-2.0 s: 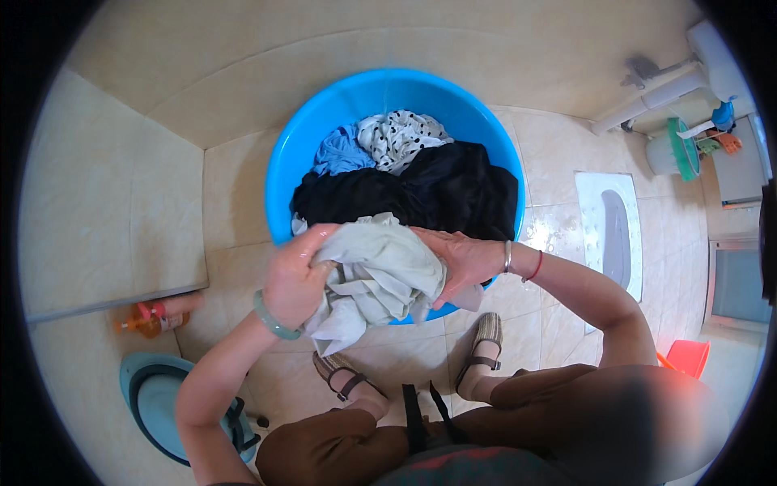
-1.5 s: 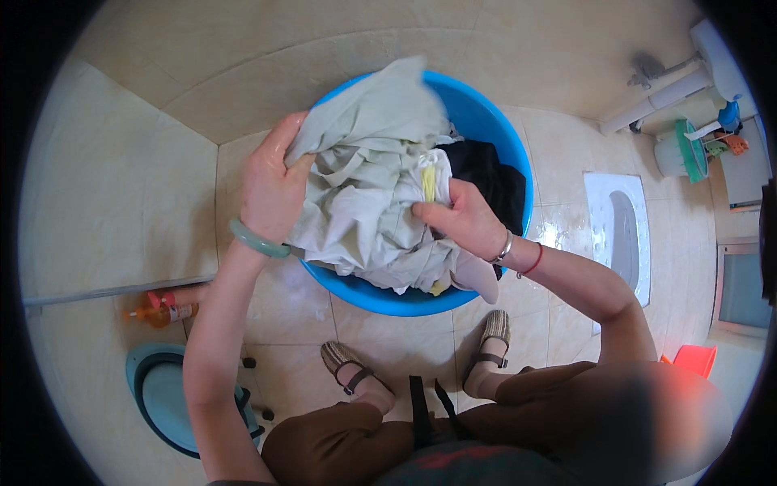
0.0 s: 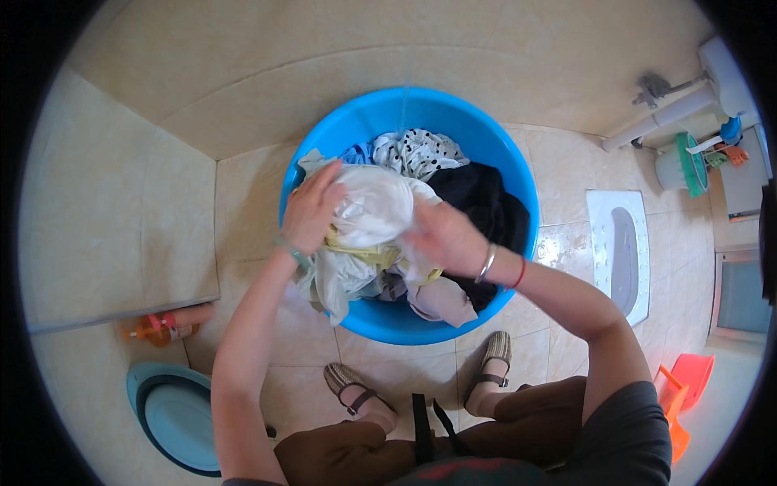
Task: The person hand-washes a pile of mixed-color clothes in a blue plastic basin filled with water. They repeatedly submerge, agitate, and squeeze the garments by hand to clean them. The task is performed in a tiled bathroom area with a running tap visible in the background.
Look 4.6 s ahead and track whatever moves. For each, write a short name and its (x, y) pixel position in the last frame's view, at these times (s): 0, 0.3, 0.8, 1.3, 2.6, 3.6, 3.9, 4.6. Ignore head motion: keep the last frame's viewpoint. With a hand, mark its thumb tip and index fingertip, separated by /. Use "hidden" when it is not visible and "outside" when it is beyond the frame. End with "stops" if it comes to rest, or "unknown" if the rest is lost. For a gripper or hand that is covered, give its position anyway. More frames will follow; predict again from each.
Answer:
pale gray-green garment: (328, 261) (330, 248) (326, 252) (335, 246) (345, 212) stops
white and yellow shirt: (376, 225) (405, 218) (417, 210) (439, 246) (410, 268) (415, 286) (399, 290) (404, 280)
left hand: (351, 191)/(346, 162) (336, 190)/(343, 179) (327, 180)/(337, 172) (379, 217)/(366, 170) (376, 314)/(379, 288) (365, 282)/(384, 273) (375, 279)/(390, 264) (377, 275)/(394, 259)
right hand: (409, 242)/(402, 201) (472, 170)/(473, 147) (477, 157)/(459, 154) (515, 184)/(481, 162) (401, 295)/(403, 293) (459, 253)/(455, 266) (434, 266)/(431, 270) (445, 301)/(455, 284)

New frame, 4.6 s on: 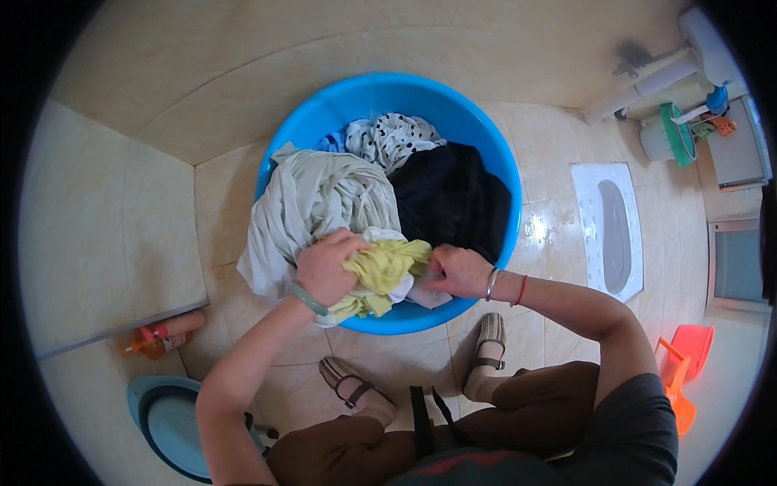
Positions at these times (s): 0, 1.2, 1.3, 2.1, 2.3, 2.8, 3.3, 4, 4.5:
pale gray-green garment: (316, 204) (298, 208) (300, 208) (306, 207) (299, 208) (347, 205) (367, 193) (435, 141) (393, 222)
pale pink bra: (430, 288) (372, 141) stops
black garment: (449, 200) (446, 220) (448, 220) (444, 203) (437, 198) (436, 184) (270, 231) stops
left hand: (352, 268)/(367, 249) (390, 206)/(387, 181) (385, 207)/(378, 183) (380, 216)/(382, 185) (383, 218)/(384, 187) (352, 214)/(345, 143) (380, 230)/(379, 173) (358, 121)/(322, 66) (363, 255)/(358, 222)
right hand: (427, 288)/(435, 269) (416, 165)/(423, 135) (421, 172)/(428, 137) (442, 279)/(441, 269) (421, 265)/(433, 263) (434, 243)/(444, 246) (393, 222)/(384, 182) (601, 114)/(563, 50) (466, 226)/(448, 183)

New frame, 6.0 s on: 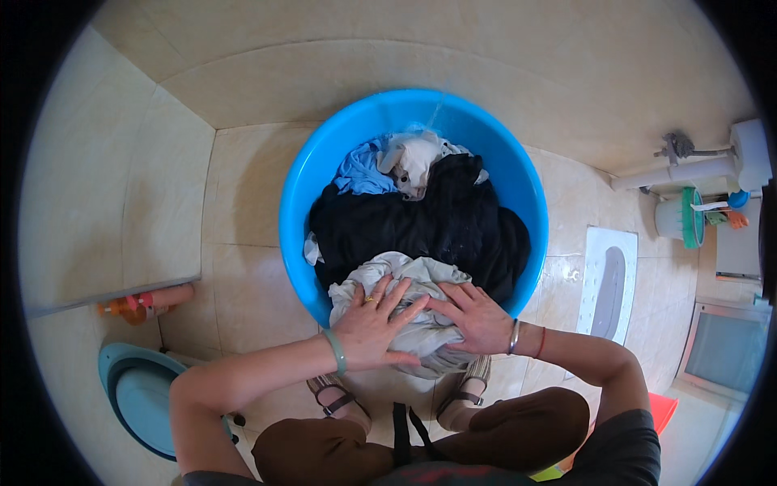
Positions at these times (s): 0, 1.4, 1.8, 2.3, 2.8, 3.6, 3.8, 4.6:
pale gray-green garment: (407, 298) (416, 298) (419, 195) (390, 185) (387, 185) (389, 193) (387, 192) (379, 187)
black garment: (437, 228) (437, 228) (437, 228) (477, 229) (475, 230) (464, 245) (464, 245) (457, 246)
left hand: (413, 350)/(421, 296) (403, 343)/(396, 247) (377, 203)/(397, 122) (367, 177)/(388, 133) (368, 177)/(388, 140) (367, 179)/(391, 152) (363, 191)/(389, 151) (380, 327)/(380, 285)
right hand: (448, 344)/(428, 298) (434, 299)/(430, 238) (492, 126)/(463, 115) (415, 269)/(419, 220) (425, 250)/(410, 220) (429, 293)/(426, 274) (487, 208)/(480, 198) (432, 286)/(407, 266)

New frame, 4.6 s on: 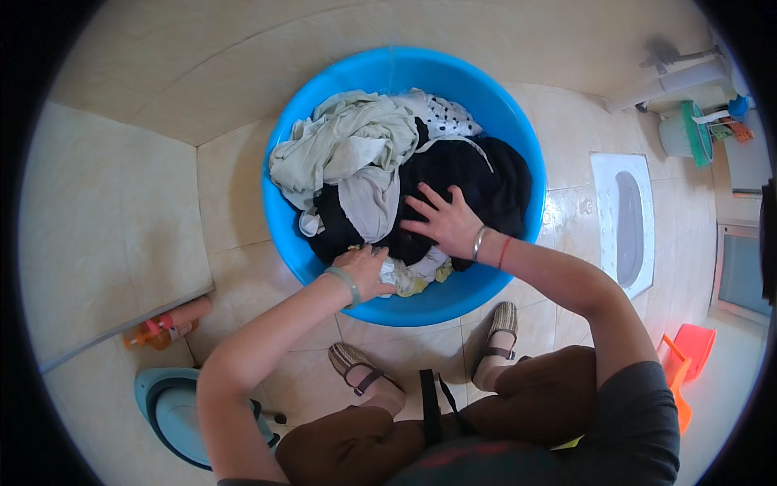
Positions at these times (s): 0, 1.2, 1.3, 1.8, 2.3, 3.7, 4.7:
pale gray-green garment: (348, 152) (348, 152) (352, 132) (366, 150) (354, 162) (369, 175) (366, 164)
white and yellow shirt: (401, 275) (365, 276) stops
black garment: (455, 194) (436, 211) (429, 221) (440, 225) (428, 241) stops
left hand: (391, 291)/(384, 249) (391, 228)/(396, 170) (380, 201)/(372, 143) (390, 212)/(397, 194) (353, 152)/(349, 130) (382, 152)/(381, 163) (366, 129)/(364, 130)
right hand: (438, 239)/(406, 223) (443, 226)/(427, 213) (454, 251)/(433, 238) (453, 286)/(441, 273) (368, 177)/(351, 144) (388, 158)/(398, 158) (371, 137)/(383, 138)

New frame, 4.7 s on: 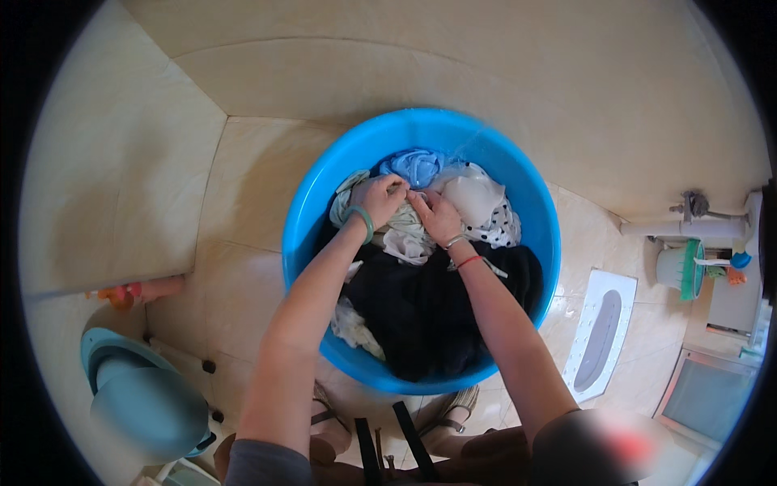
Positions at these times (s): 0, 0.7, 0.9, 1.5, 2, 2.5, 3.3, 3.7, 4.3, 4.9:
pale gray-green garment: (395, 221) (421, 219) (424, 221) (402, 232) (415, 244) (415, 242) (411, 236) (423, 222) (401, 222) (414, 234)
left hand: (407, 186)/(404, 183) (382, 190)/(387, 189) (419, 197)/(414, 184) (398, 219)/(395, 215) (406, 212)/(401, 218) (417, 204)/(412, 209) (413, 200)/(401, 202) (398, 226)/(394, 217) (404, 238)/(408, 217) (418, 213)/(417, 211)
right hand: (409, 195)/(417, 198) (390, 264)/(384, 236) (393, 279)/(387, 252) (406, 236)/(415, 218) (427, 218)/(431, 222) (431, 214)/(433, 215) (433, 231)/(436, 212) (434, 268)/(432, 256) (404, 248)/(414, 212) (423, 216)/(427, 205)

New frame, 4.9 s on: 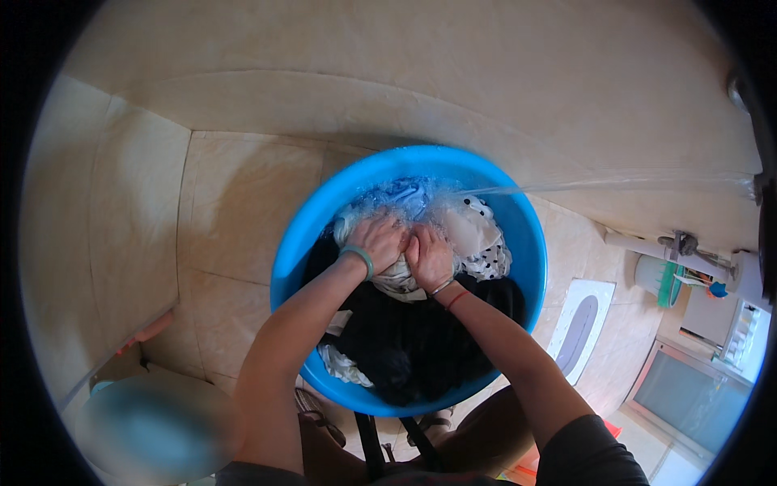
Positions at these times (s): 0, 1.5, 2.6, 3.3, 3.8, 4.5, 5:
black garment: (415, 343) (415, 343) (415, 343) (415, 343) (415, 343) (432, 356) (435, 353)
left hand: (403, 237)/(401, 230) (388, 271)/(397, 268) (396, 249)/(398, 221) (401, 228)/(398, 211) (394, 237)/(398, 206) (448, 340)/(466, 287) (468, 368)/(477, 296)
right hand: (408, 240)/(412, 226) (420, 302)/(421, 300) (397, 266)/(404, 234) (418, 229)/(412, 210) (440, 273)/(462, 237) (449, 296)/(457, 274) (467, 295)/(487, 276)

